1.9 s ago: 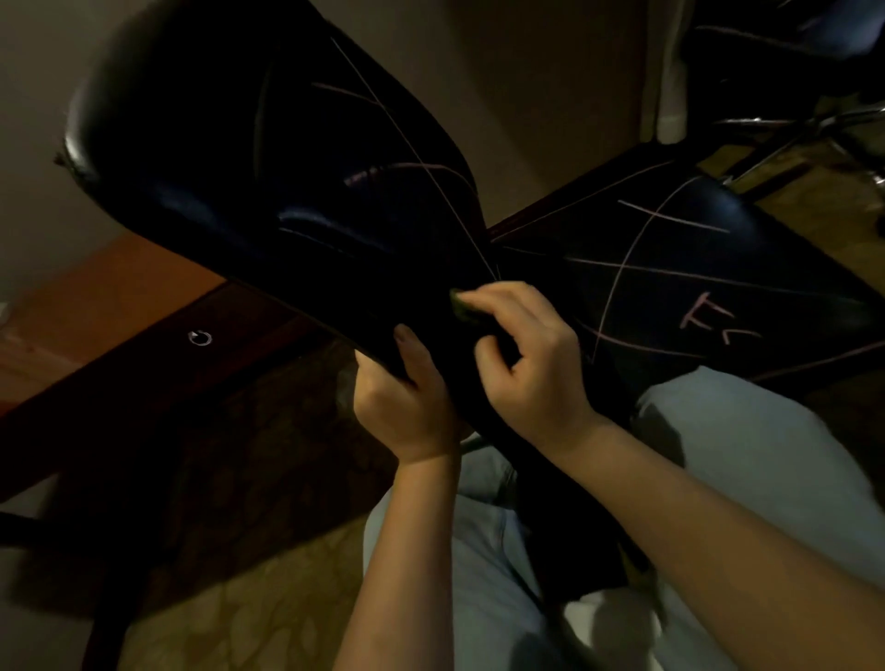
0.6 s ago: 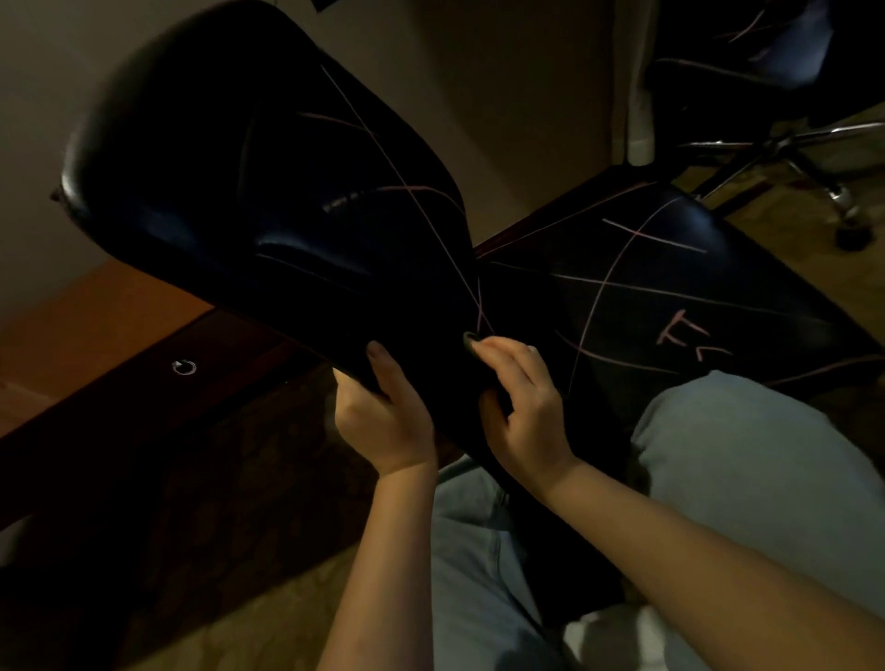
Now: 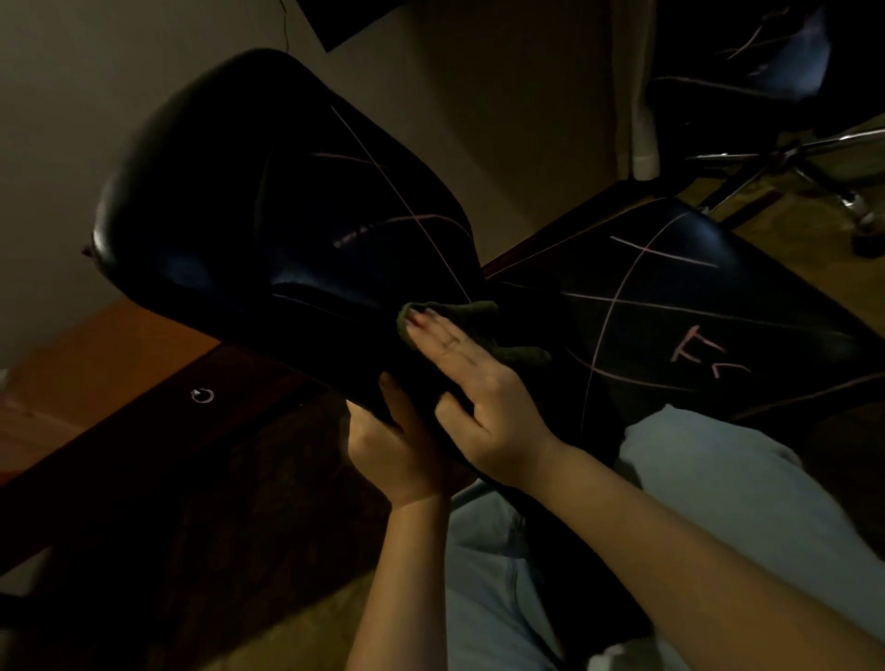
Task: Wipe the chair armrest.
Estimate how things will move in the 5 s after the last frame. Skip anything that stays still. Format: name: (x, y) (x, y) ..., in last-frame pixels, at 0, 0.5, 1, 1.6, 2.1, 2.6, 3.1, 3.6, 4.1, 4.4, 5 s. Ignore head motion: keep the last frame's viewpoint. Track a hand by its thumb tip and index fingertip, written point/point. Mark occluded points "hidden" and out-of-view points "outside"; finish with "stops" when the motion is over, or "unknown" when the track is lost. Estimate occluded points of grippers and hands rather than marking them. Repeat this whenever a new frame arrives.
dark green cloth: (463, 327) (513, 371) (471, 340) (512, 373) (506, 362) (510, 369) (523, 391) (478, 374) (538, 407) (491, 390) (544, 413)
right hand: (437, 386)/(414, 316) (503, 434)/(499, 362) (449, 403)/(441, 321) (514, 418)/(506, 365) (494, 423)/(485, 353) (507, 412)/(493, 346) (519, 411)/(508, 373) (494, 405)/(460, 352) (535, 426)/(515, 394) (503, 413)/(475, 366) (537, 427)/(521, 403)

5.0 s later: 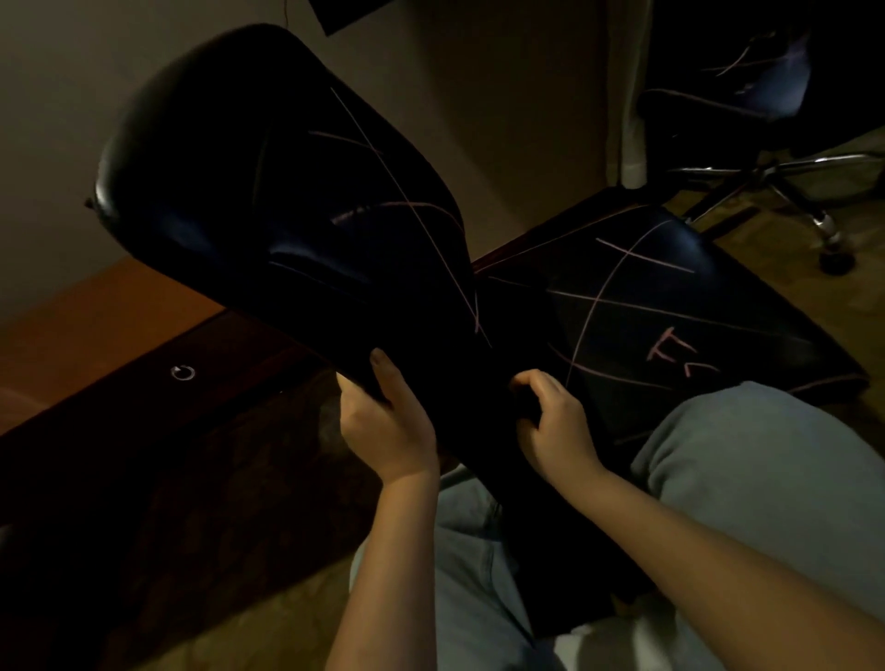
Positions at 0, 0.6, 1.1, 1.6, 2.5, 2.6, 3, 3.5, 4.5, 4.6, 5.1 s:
dark green cloth: (524, 398) (467, 364) (525, 394) (483, 374) (465, 370) (471, 373) (508, 391) (499, 384) (517, 406) (526, 413) (497, 385)
right hand: (517, 412)/(503, 387) (483, 380)/(454, 333) (522, 402)/(504, 388) (490, 386)/(469, 350) (463, 389)/(455, 340) (465, 385)/(465, 347) (498, 386)/(490, 373) (490, 379)/(483, 362) (511, 400)/(503, 388) (517, 407)/(509, 398) (493, 384)/(483, 360)

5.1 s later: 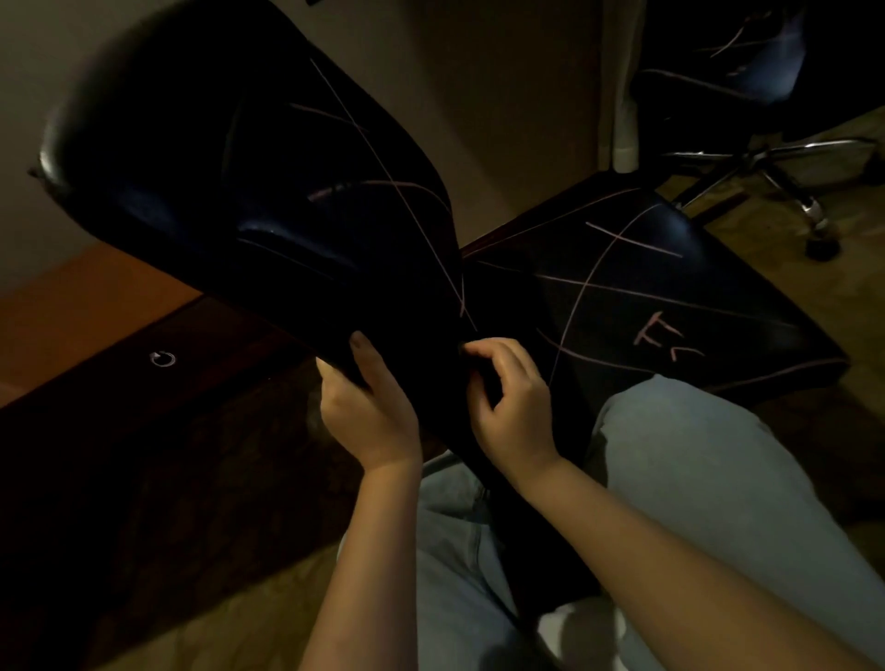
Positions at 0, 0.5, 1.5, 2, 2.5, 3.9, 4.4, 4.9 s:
dark green cloth: (481, 369) (510, 411) (506, 428) (516, 391) (504, 432) (493, 451) (501, 469) (504, 464)
left hand: (354, 339)/(346, 330) (432, 385)/(408, 373) (423, 389)/(406, 386) (425, 389)/(404, 382) (427, 391)/(410, 387) (425, 392)/(414, 390) (427, 393)/(421, 399) (426, 391)/(415, 392)
right hand: (478, 369)/(468, 344) (502, 417)/(495, 402) (499, 436)/(493, 418) (505, 392)/(494, 374) (496, 439)/(487, 422) (494, 458)/(486, 434) (499, 479)/(495, 472) (503, 473)/(497, 468)

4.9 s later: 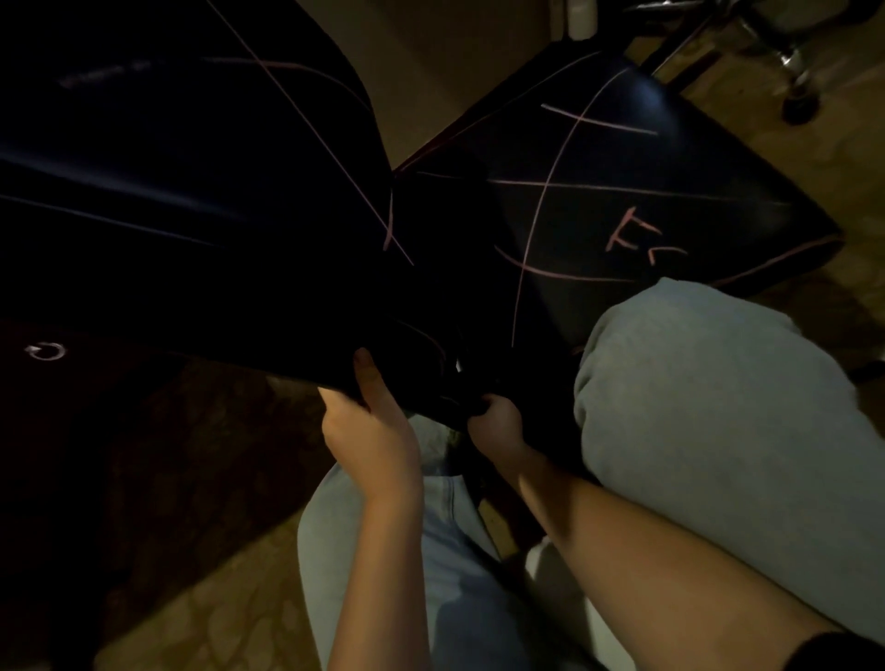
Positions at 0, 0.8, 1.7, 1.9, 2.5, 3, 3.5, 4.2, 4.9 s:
dark green cloth: (476, 405) (465, 406) (475, 413) (466, 402) (444, 402) (459, 404) (484, 397) (412, 372) (426, 389)
black leather swivel chair with chalk marks: (378, 235) (379, 237) (377, 238) (377, 236) (375, 235) (377, 232) (409, 242) (378, 247) (364, 261)
left hand: (357, 358)/(351, 354) (358, 359)/(342, 347) (358, 360)/(345, 348) (356, 360)/(335, 345) (363, 356)/(337, 345) (362, 358)/(333, 342) (443, 384)/(398, 366) (75, 201)/(54, 167) outside/(61, 210)
right hand: (476, 416)/(469, 411) (466, 419)/(447, 397) (477, 425)/(463, 406) (471, 416)/(451, 394) (434, 409)/(418, 383) (455, 414)/(438, 392) (448, 388)/(441, 379) (399, 364)/(357, 330) (425, 385)/(379, 349)

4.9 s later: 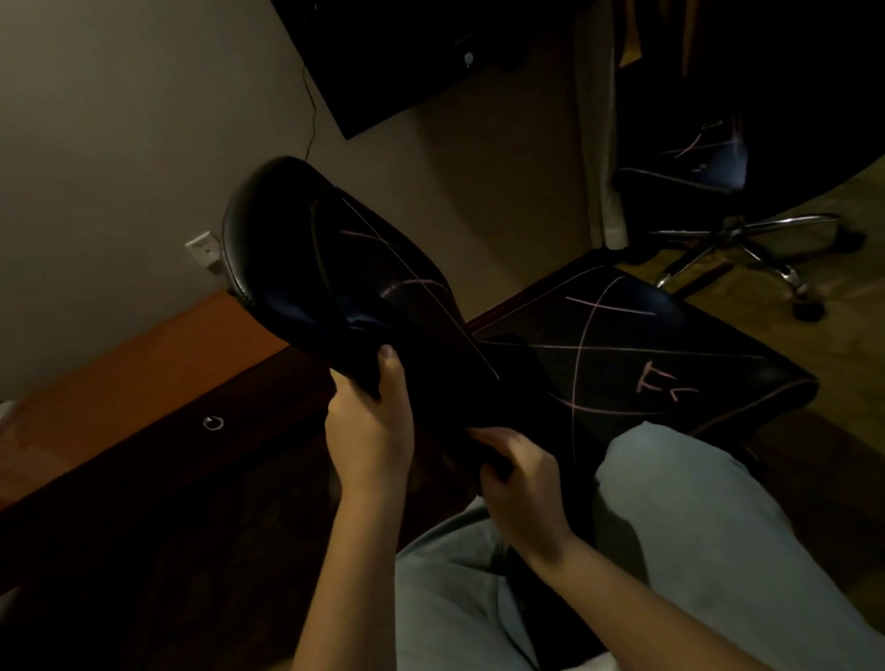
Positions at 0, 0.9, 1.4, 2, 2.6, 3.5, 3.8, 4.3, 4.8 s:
dark green cloth: (491, 458) (455, 420) (408, 385) (428, 341) (494, 395) (525, 419) (452, 362) (496, 396) (407, 346)
black leather swivel chair with chalk marks: (480, 371) (471, 375) (468, 378) (466, 385) stops
left hand: (383, 347)/(357, 339) (311, 295)/(302, 286) (313, 297)/(307, 294) (312, 300)/(308, 292) (314, 298)/(304, 291) (312, 301)/(305, 296) (312, 303)/(308, 297) (313, 299)/(302, 290) (310, 302)/(305, 299)
right hand: (489, 458)/(467, 426) (455, 418)/(428, 391) (409, 389)/(387, 352) (435, 345)/(417, 304) (487, 405)/(484, 390) (524, 425)/(512, 419) (445, 368)/(439, 349) (488, 404)/(489, 395) (399, 347)/(390, 326)

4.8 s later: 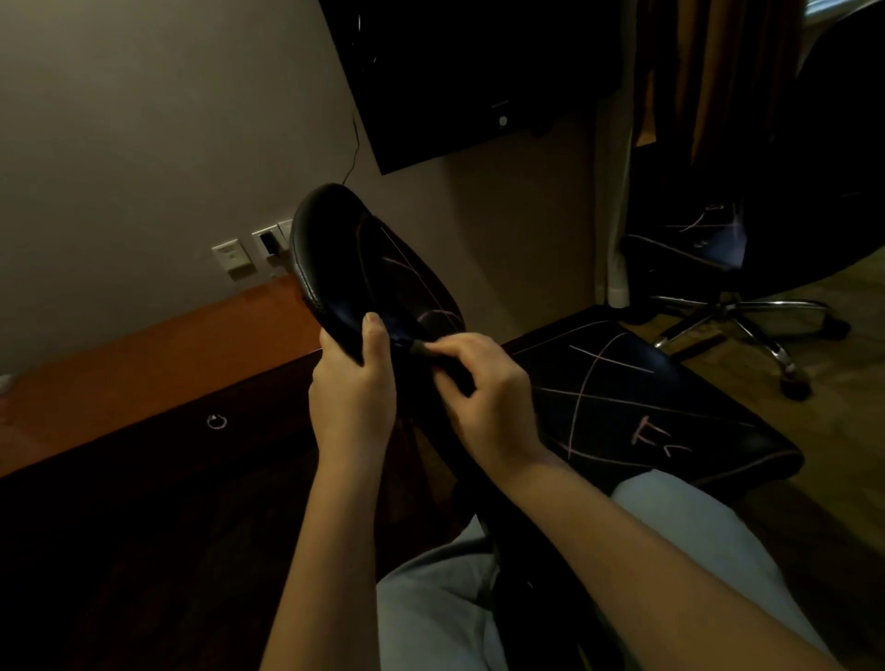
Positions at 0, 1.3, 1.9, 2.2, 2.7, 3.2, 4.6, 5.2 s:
dark green cloth: (442, 365) (479, 404) (455, 381) (507, 422) (504, 408) (518, 438) (530, 443) (541, 470)
left hand: (366, 314)/(355, 311) (364, 313)/(352, 308) (401, 326)/(364, 325) (431, 363)/(413, 380) (422, 371)/(414, 388) stops
right hand: (436, 365)/(430, 345) (478, 405)/(468, 388) (450, 386)/(445, 361) (503, 428)/(503, 416) (500, 406)/(494, 386) (507, 439)/(508, 430) (527, 434)/(520, 417) (532, 465)/(528, 464)

